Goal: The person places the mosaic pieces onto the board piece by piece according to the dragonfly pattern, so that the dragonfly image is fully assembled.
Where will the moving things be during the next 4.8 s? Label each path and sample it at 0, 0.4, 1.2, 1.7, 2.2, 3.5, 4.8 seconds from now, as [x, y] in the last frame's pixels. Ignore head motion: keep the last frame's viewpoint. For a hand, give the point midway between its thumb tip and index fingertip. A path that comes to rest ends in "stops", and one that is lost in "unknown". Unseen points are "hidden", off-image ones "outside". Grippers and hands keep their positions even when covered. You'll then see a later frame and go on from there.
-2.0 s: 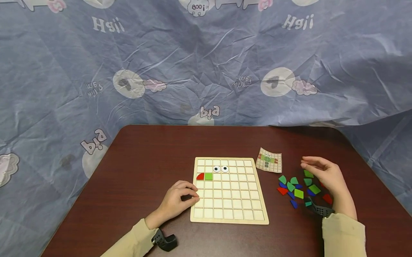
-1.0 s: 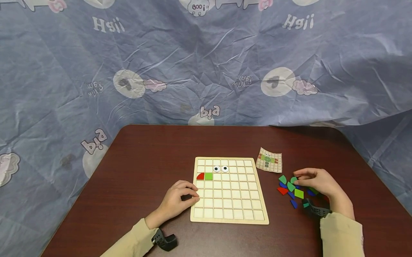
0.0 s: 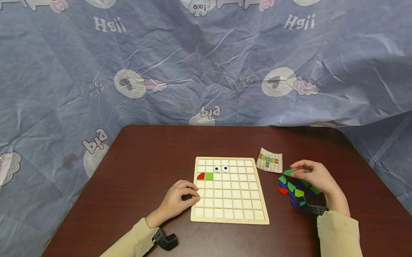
green quarter-circle piece: [288, 172] [270, 167] [237, 165] [224, 170] [218, 177] stops
right hand: [296, 171] [278, 166] [245, 162] [231, 167] [225, 173] [224, 175] [267, 166]

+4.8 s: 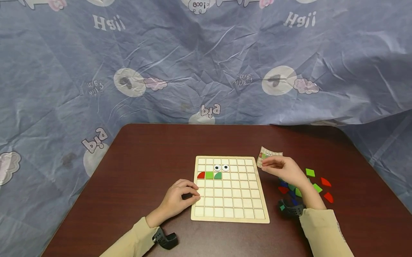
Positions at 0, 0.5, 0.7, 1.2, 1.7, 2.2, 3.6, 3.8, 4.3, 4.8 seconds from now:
green quarter-circle piece: [283, 178] [283, 178] [283, 178] [282, 178] [282, 177] [282, 176] [243, 173] [236, 174] [227, 176] [226, 175]
right hand: [267, 165] [281, 170] [284, 171] [286, 174] [287, 176] [287, 176] [248, 170] [241, 171] [230, 172] [229, 173]

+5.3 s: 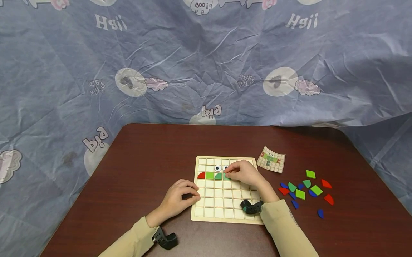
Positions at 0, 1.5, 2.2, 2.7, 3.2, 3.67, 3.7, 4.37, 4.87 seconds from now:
right hand: [229, 174] [256, 164] [296, 157] [313, 161] [320, 168] [318, 172] [317, 172] [314, 172] [314, 171]

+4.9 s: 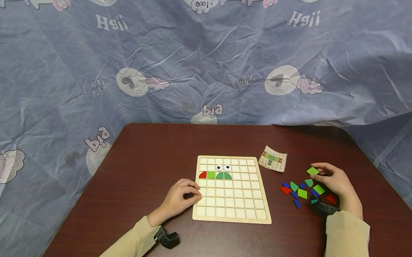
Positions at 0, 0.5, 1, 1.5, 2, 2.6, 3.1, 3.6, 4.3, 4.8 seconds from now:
light green square piece: [313, 171] [309, 167] [294, 160] [267, 160] [246, 168] [238, 175] stops
right hand: [316, 170] [315, 167] [299, 159] [272, 159] [252, 167] [243, 173] [242, 174] [244, 174] [280, 158] [314, 161]

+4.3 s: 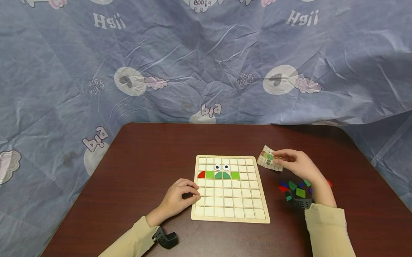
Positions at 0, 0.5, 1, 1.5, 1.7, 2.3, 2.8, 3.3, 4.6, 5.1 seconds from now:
red quarter-circle piece: [330, 183] [330, 183] [330, 183] [326, 180] [326, 179] [327, 177] [323, 171] [311, 156] [249, 166] [243, 174]
right hand: [279, 157] [312, 160] [325, 170] [324, 177] [325, 177] [327, 176] [324, 170] [311, 155] [255, 165] [249, 172]

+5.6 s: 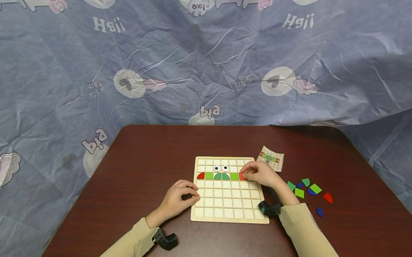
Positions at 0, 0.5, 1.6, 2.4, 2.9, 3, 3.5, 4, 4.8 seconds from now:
red quarter-circle piece: [283, 190] [283, 190] [283, 190] [282, 186] [282, 185] [283, 185] [284, 183] [262, 172] [215, 174]
right hand: [247, 175] [249, 173] [285, 180] [286, 187] [285, 187] [286, 187] [288, 186] [267, 172] [220, 172]

